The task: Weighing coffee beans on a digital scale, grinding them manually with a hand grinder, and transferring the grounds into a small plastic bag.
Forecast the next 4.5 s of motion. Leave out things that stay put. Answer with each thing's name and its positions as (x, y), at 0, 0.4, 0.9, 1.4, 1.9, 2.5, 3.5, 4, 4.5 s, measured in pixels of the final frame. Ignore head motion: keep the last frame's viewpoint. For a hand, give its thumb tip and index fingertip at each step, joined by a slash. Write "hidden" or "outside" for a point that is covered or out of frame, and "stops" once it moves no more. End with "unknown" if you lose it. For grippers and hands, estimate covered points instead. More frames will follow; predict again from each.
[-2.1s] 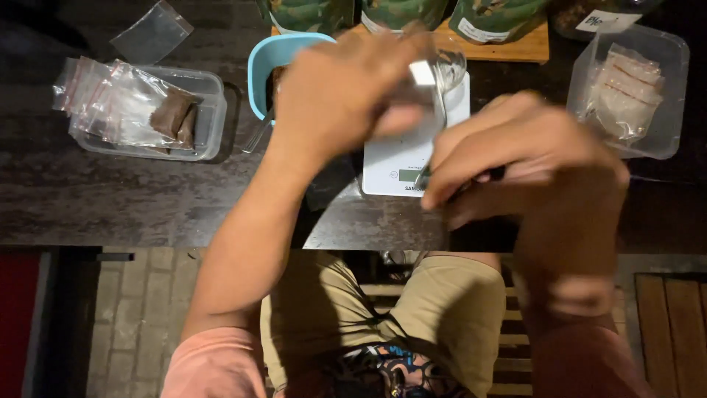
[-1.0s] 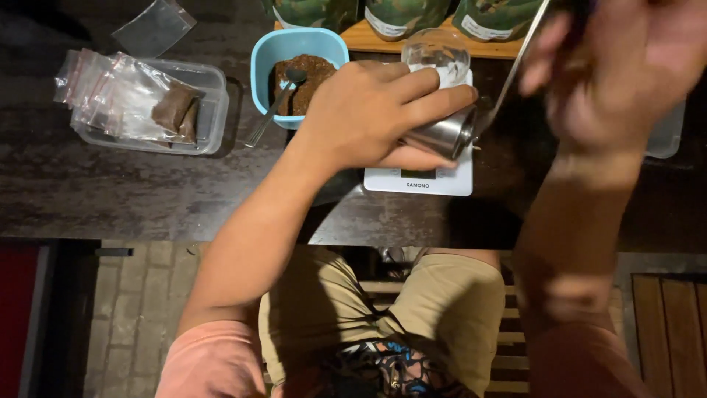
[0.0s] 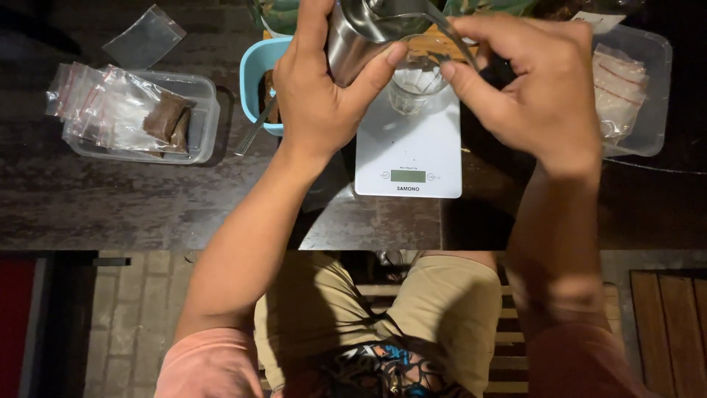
steel hand grinder body: (360, 33) (357, 32) (370, 41) (376, 46) (376, 51) (359, 50) (378, 99) (381, 103) (369, 131)
grinder crank handle with black knob: (453, 38) (445, 41) (474, 34) (506, 22) (489, 104) stops
steel grinder catch cup: hidden hidden hidden hidden hidden (380, 108) (379, 146) (379, 164) hidden
left hand: (394, 49)/outside (391, 41)/outside (405, 60)/outside (409, 69)/outside (401, 67)/(367, 3) (346, 81)/(374, 15) (425, 141)/(414, 122) (411, 148)/(421, 109) (394, 185)/(433, 117)
right hand: (444, 59)/(453, 27) (438, 64)/(441, 27) (460, 39)/(464, 9) (496, 23)/(512, 35) (503, 126)/(508, 114) (349, 137)/(359, 94) (360, 164)/(351, 118) (364, 177)/(350, 155) (431, 185)/(438, 148)

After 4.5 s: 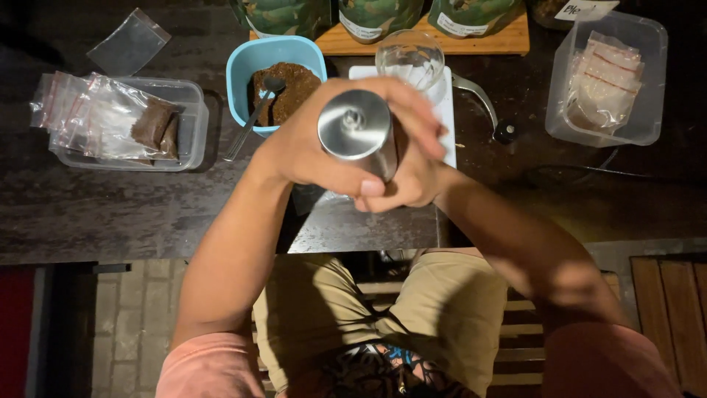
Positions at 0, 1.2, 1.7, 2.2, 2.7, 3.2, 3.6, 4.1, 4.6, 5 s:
steel hand grinder body: (358, 135) (360, 87) (356, 100) (359, 94) (351, 105) (354, 111) (355, 90) (345, 95) stops
steel grinder catch cup: hidden hidden (366, 165) (374, 157) (365, 172) (359, 179) (372, 153) (366, 173) (368, 162) (371, 158)
left hand: (383, 191)/(421, 120) (409, 116)/(398, 97) (396, 146)/(397, 121) (405, 130)/(397, 105) (391, 151)/(392, 122) (392, 156)/(394, 124) (399, 123)/(394, 99) (388, 139)/(390, 111) (390, 133)/(391, 106) (394, 125)/(390, 108)
right hand: (424, 186)/(430, 148) (338, 142)/(354, 91) (348, 182)/(344, 157) (345, 158)/(346, 120) (345, 185)/(342, 160) (349, 189)/(328, 157) (339, 156)/(342, 111) (360, 170)/(340, 147) (351, 164)/(343, 113) (348, 160)/(343, 109)

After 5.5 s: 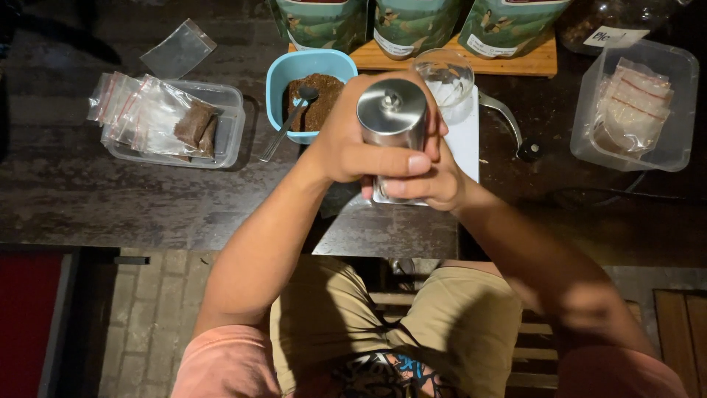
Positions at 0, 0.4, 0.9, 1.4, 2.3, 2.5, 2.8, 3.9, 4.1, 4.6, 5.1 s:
steel hand grinder body: (392, 118) (390, 109) (391, 101) (378, 95) (375, 87) (375, 87) (374, 89) (368, 82) (369, 84) (366, 81) (372, 88)
steel grinder catch cup: (394, 188) (398, 182) (405, 163) (397, 169) (396, 153) (395, 153) (394, 164) (390, 154) (384, 162) (391, 150) (393, 151)
left hand: (431, 161)/(431, 135) (433, 147)/(429, 123) (435, 135)/(428, 115) (419, 126)/(419, 107) (422, 113)/(411, 94) (421, 113)/(412, 97) (416, 118)/(414, 100) (414, 108)/(406, 89) (415, 109)/(408, 90) (414, 103)/(405, 87) (418, 117)/(407, 95)
right hand: (382, 186)/(365, 145) (379, 176)/(378, 174) (380, 160)/(380, 118) (383, 164)/(372, 117) (374, 157)/(374, 112) (377, 158)/(380, 105) (388, 158)/(369, 112) (375, 157)/(374, 95) (363, 166)/(374, 90) (358, 164)/(381, 112) (360, 163)/(380, 111)

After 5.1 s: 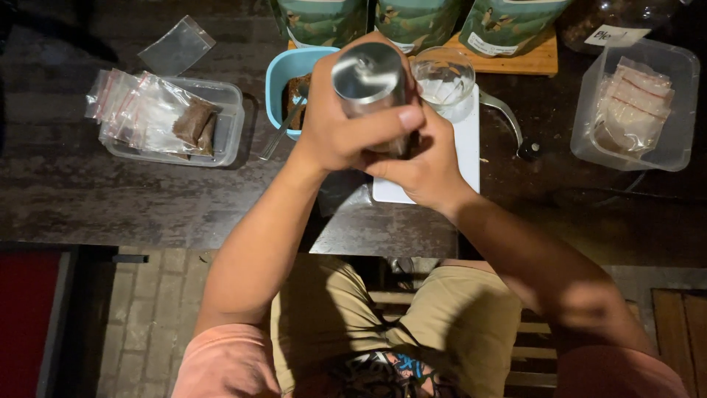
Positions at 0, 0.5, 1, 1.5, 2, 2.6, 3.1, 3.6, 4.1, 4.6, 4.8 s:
steel hand grinder body: (371, 86) (378, 91) (368, 84) (376, 85) (373, 85) (323, 75) (327, 73) (328, 75) stops
steel grinder catch cup: (392, 150) (392, 154) (390, 150) (392, 152) (391, 151) (403, 134) (428, 124) (451, 112) (452, 105) (459, 106) (453, 111)
left hand: (418, 116)/(407, 94) (426, 117)/(409, 93) (418, 118)/(408, 95) (418, 116)/(409, 94) (421, 107)/(402, 90) (340, 70)/(357, 51) (345, 70)/(360, 52) (347, 69)/(361, 50) (349, 69)/(362, 52) (354, 72)/(365, 52) (357, 74)/(366, 53)
right hand: (359, 162)/(379, 110) (360, 161)/(377, 109) (358, 162)/(375, 111) (361, 162)/(377, 115) (356, 161)/(374, 118) (359, 151)/(396, 109) (378, 132)/(426, 103) (395, 115)/(453, 88) (397, 114)/(453, 70) (404, 121)/(463, 66) (396, 131)/(454, 73)

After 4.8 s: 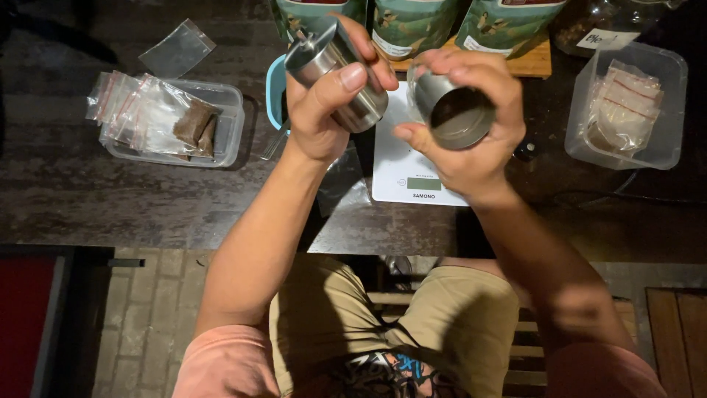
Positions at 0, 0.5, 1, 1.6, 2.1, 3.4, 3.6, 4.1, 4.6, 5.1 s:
steel hand grinder body: (338, 76) (339, 75) (349, 59) (344, 161) (292, 183) (287, 163) stops
steel grinder catch cup: (455, 111) (454, 104) (507, 97) (520, 87) (510, 89) (492, 98) (492, 99) (484, 101) (471, 111) (461, 125)
small clear zip bag: (344, 181) (344, 181) (344, 181) (344, 181) (344, 181) (344, 181) (344, 181) (355, 205) (412, 54) (373, 82)
left hand: (362, 74)/(370, 54) (358, 67)/(374, 54) (394, 52)/(383, 58) (376, 175)/(339, 149) (326, 191)/(281, 172) (317, 184)/(279, 175) (390, 238)/(365, 195) (337, 210)/(338, 213) (384, 63)/(352, 55) (378, 83)/(366, 78)
right hand: (399, 130)/(456, 73) (399, 129)/(456, 65) (452, 93)/(509, 55) (464, 82)/(525, 53) (456, 90)/(515, 51) (442, 102)/(495, 58) (442, 104)/(494, 59) (436, 119)/(465, 70) (436, 155)/(417, 62) (422, 162)/(416, 90)

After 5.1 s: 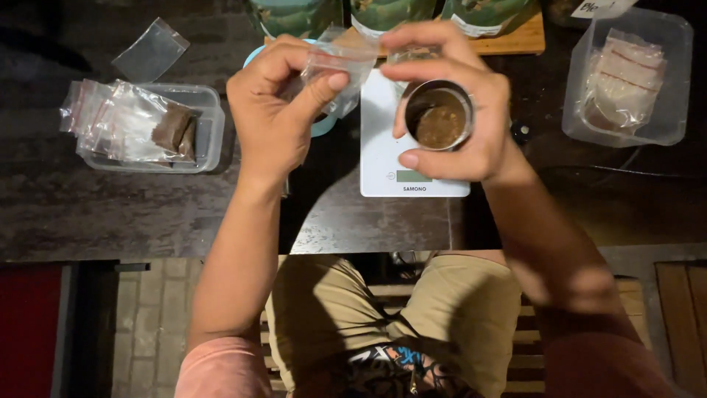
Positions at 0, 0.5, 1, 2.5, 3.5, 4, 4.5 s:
steel grinder catch cup: (439, 115) (421, 127) (417, 137) (461, 83) (442, 42) (436, 41) (432, 41)
small clear zip bag: (345, 73) (358, 106) (354, 108) (369, 94) stops
left hand: (347, 75)/(334, 71) (389, 109)/(365, 105) (387, 132)/(383, 60) (395, 120)/(379, 45) (399, 113)/(371, 41) stops
right hand: (400, 157)/(387, 81) (384, 161)/(385, 105) (388, 164)/(384, 124) (431, 122)/(480, 44) (446, 69)/outside (439, 63)/outside (434, 66)/outside

